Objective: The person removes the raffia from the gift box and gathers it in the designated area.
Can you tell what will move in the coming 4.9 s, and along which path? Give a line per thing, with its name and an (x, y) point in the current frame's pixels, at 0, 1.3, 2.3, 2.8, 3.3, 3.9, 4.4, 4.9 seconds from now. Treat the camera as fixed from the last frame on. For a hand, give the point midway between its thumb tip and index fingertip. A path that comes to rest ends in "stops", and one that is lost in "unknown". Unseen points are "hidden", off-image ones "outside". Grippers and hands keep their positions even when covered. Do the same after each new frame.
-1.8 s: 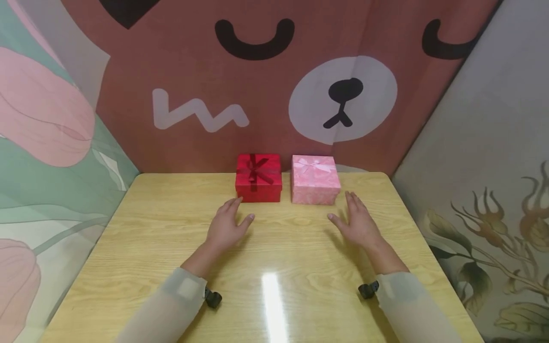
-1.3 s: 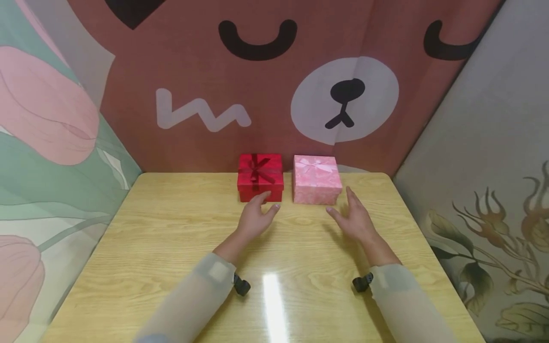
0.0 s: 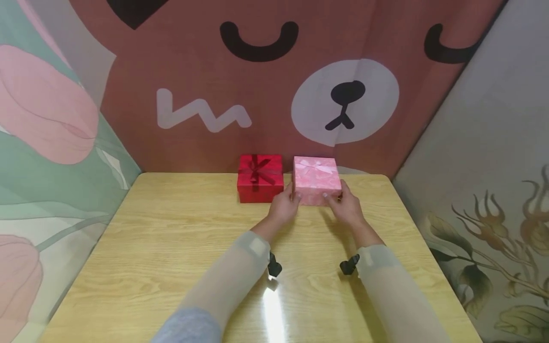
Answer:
pink gift box lid: (317, 172) (316, 179) (314, 191) (312, 198) (311, 206) (304, 213) (295, 214) (287, 213)
pink gift box base: (316, 196) (315, 203) (313, 216) (311, 223) (310, 231) (304, 238) (293, 238) (275, 234)
left hand: (299, 186) (298, 192) (294, 206) (291, 215) (289, 223) (282, 232) (273, 234) (265, 232)
right hand: (335, 185) (336, 191) (335, 206) (334, 215) (333, 223) (326, 231) (317, 230) (311, 231)

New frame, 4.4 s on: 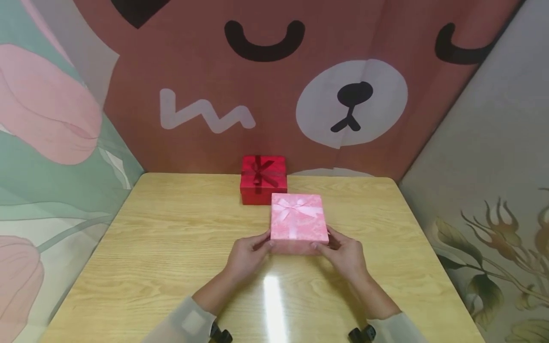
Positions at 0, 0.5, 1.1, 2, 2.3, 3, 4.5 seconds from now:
pink gift box lid: (298, 217) (291, 217) (291, 217) (290, 218) (290, 216) (288, 207) (247, 199)
pink gift box base: (298, 248) (276, 244) (275, 230) stops
left hand: (275, 238) (268, 236) (269, 233) (267, 233) (268, 231) (264, 224) (221, 211)
right hand: (321, 235) (315, 235) (313, 230) (313, 230) (313, 229) (312, 221) (276, 218)

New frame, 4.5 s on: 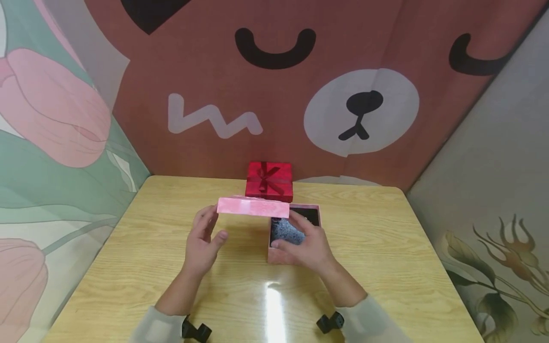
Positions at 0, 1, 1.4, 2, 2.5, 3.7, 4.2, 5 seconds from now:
pink gift box lid: (253, 207) (224, 208) (219, 210) (211, 213) (209, 214) (215, 216) stops
left hand: (226, 218) (199, 215) (192, 221) (182, 220) (186, 227) (198, 224) stops
right hand: (282, 227) (253, 231) (245, 232) (232, 235) (230, 233) (239, 226) stops

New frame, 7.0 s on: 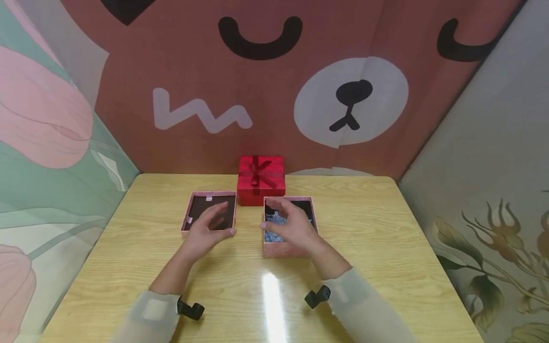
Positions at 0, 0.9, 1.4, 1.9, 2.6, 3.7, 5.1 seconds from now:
light blue raffia bundle: (275, 227) (275, 227) (278, 223) (276, 223) (276, 226) (282, 224) (318, 216)
left hand: (233, 218) (263, 224) (269, 227) stops
right hand: (265, 212) (278, 214) (276, 220) (273, 225) (271, 231) (276, 224) (315, 207)

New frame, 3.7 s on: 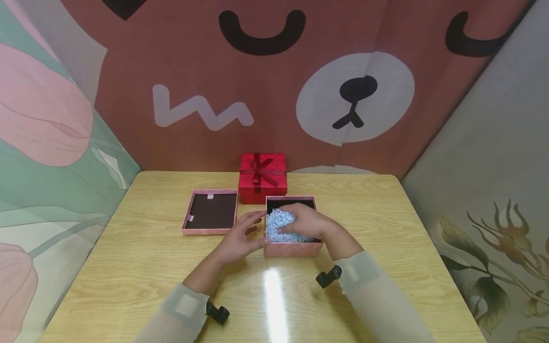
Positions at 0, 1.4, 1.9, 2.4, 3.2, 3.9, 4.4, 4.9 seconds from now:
light blue raffia bundle: (283, 226) (321, 217) (338, 220) (349, 221) (366, 227) (365, 231) (364, 229) (368, 227)
right hand: (278, 223) (317, 206) (335, 207) (348, 206) (370, 211) (371, 215) (373, 211) (369, 206)

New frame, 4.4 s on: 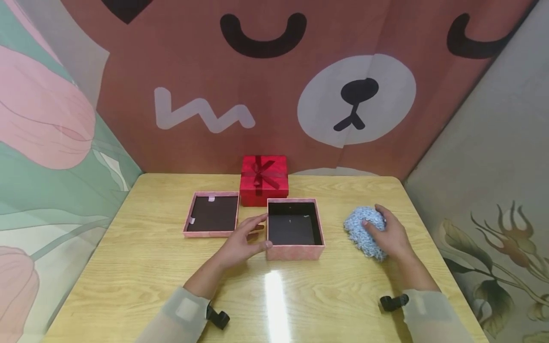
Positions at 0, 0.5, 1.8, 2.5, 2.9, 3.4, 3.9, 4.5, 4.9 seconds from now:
pink gift box base: (295, 229) (295, 229) (295, 229) (295, 229) (300, 228) (309, 226) (316, 221) (320, 210) (321, 202)
right hand: (375, 213) (371, 208) (324, 225) (319, 228) (324, 228) (334, 227) (340, 222) (343, 211) (344, 203)

